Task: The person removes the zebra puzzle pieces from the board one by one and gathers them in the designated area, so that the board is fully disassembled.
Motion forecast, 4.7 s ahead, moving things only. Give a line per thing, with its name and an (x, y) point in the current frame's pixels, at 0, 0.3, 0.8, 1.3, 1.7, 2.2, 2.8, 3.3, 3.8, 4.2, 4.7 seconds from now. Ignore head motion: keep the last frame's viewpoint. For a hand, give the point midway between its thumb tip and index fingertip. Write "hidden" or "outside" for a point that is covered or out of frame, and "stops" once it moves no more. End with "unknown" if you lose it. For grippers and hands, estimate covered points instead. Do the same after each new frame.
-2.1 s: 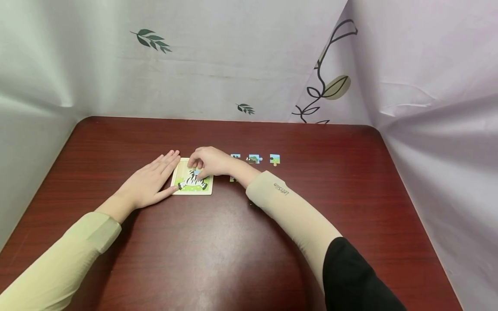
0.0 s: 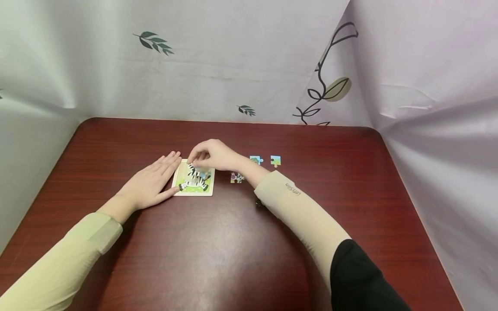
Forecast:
black-and-white striped zebra body puzzle piece: (193, 171) (209, 168) (238, 170) (254, 174) stops
right hand: (186, 164) (201, 160) (233, 161) (249, 166) (253, 170) (252, 170) (250, 173) (251, 171) (240, 168) (221, 169) (202, 174)

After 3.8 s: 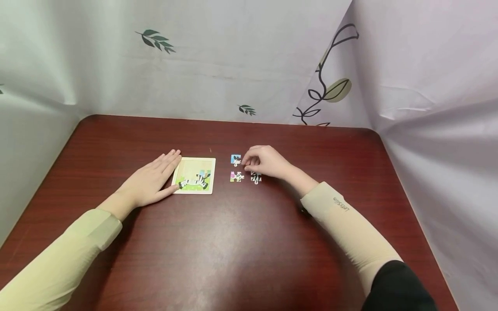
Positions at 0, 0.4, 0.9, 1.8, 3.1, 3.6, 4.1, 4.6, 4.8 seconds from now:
blue and green zebra tail puzzle piece: (205, 174) (205, 174) (205, 174) (205, 173) (203, 174) (201, 176) (202, 173) (214, 169) (225, 168)
right hand: (240, 167) (221, 168) (202, 172) (196, 178) (194, 181) (194, 179) (194, 177) (205, 173) (218, 173)

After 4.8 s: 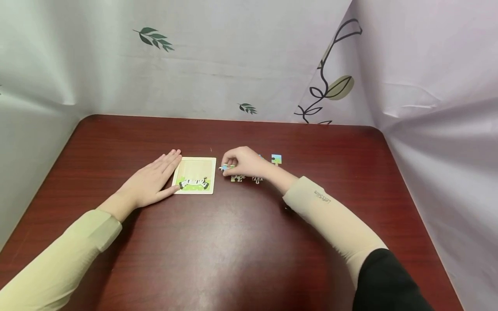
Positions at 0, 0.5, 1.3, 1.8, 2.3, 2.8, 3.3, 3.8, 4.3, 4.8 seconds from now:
blue and green zebra tail puzzle piece: (226, 168) (258, 168) (277, 177) stops
right hand: (219, 173) (253, 173) (273, 183) (272, 179) (274, 178) (272, 174) (255, 168) (231, 169) (205, 173) (186, 177)

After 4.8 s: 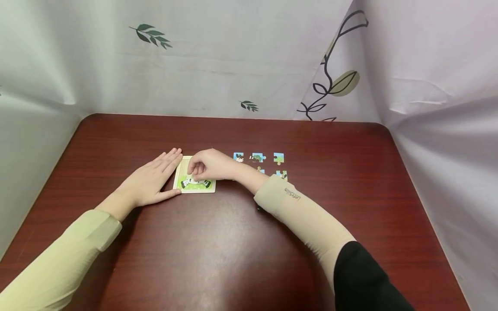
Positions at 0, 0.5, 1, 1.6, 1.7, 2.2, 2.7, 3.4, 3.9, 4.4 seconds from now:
green corner puzzle piece with zebra front hoof: (184, 184) (184, 184) (183, 183) (183, 183) (183, 183) (183, 183) (183, 182) (184, 183) (203, 179) (221, 183)
right hand: (187, 177) (181, 181) (177, 182) (176, 183) (177, 183) (176, 183) (177, 183) (176, 177) (194, 173) (214, 178)

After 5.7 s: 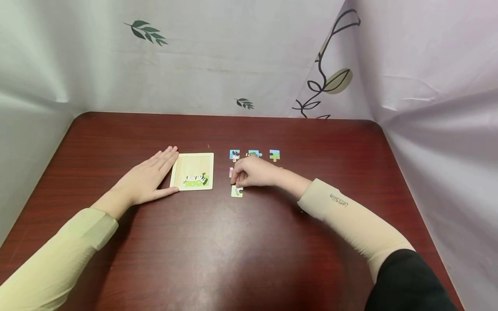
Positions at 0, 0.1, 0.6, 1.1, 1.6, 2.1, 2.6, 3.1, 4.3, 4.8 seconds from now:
right hand: (230, 186) (230, 186) (229, 186) (220, 180) (197, 175) (184, 177) (182, 179) (185, 183) (185, 181) (180, 179)

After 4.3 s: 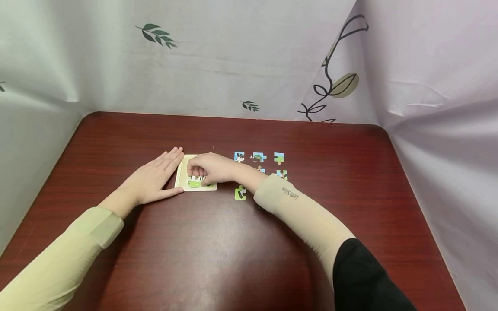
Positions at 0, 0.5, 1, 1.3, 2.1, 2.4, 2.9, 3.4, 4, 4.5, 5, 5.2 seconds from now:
green edge puzzle piece with zebra belly: (196, 181) (196, 182) (214, 176) (234, 177) (261, 191) (263, 192) stops
right hand: (191, 182) (186, 179) (208, 172) (229, 174) (257, 188) (259, 189) (258, 191) (252, 187) (218, 180) (205, 180) (201, 183) (201, 183)

